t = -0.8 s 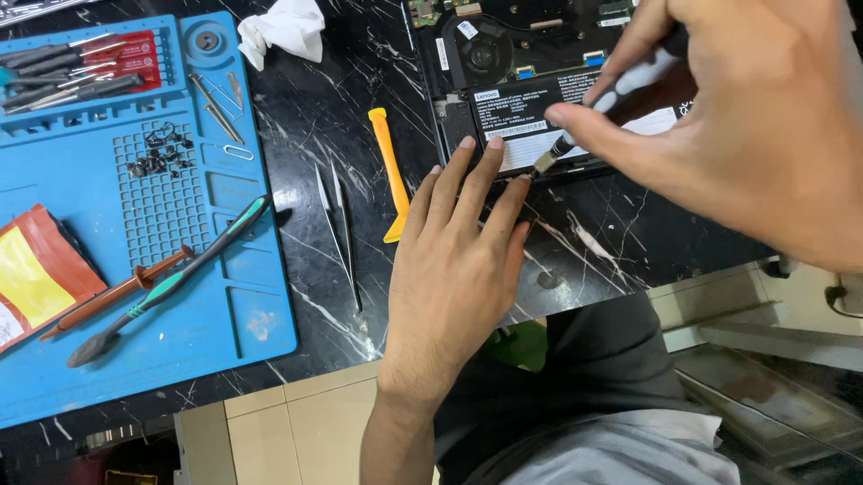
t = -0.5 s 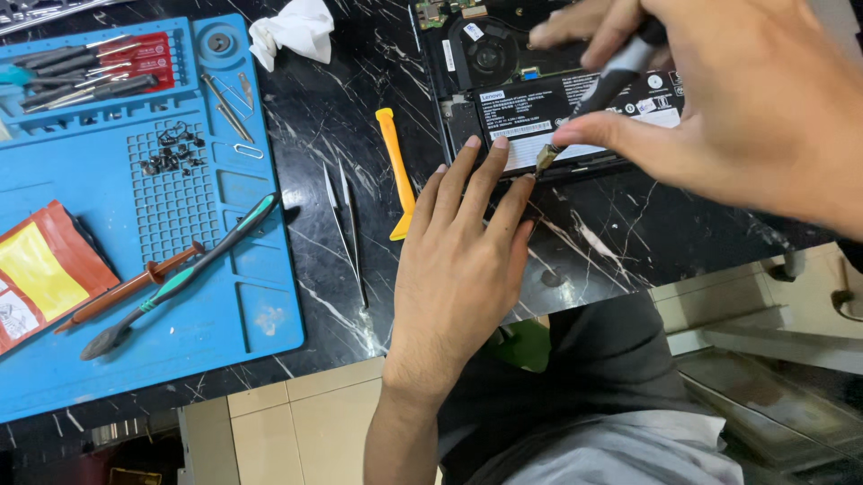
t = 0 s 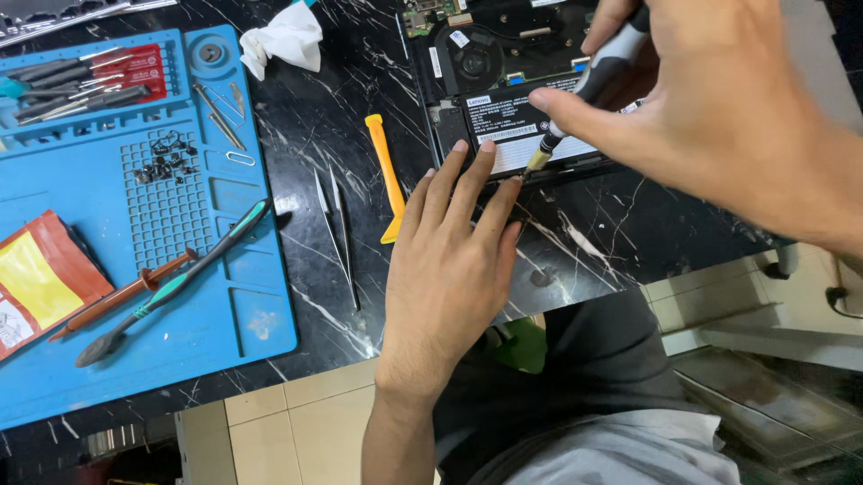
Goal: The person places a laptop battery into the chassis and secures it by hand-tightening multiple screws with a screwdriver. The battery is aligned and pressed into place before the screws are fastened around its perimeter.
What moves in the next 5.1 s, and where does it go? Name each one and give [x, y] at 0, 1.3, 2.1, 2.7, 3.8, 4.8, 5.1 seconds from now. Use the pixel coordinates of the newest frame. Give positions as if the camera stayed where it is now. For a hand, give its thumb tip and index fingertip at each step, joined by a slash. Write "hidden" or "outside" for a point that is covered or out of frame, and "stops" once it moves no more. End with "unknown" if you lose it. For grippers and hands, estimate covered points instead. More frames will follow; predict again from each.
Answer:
black and white screwdriver: [589, 89] [593, 107] [581, 107] [578, 103] [715, 107] [698, 148] [668, 157]
left hand: [515, 223]/[515, 180] [520, 224]/[508, 180] [522, 223]/[509, 177] [522, 223]/[509, 177] [521, 210]/[532, 166] [522, 208]/[501, 161] [524, 211]/[497, 159]
right hand: [543, 104]/[600, 58] [537, 145]/[607, 78] [546, 139]/[574, 93] [539, 141]/[565, 83] [733, 101]/[789, 100] [678, 144]/[765, 106] [657, 166]/[725, 153]

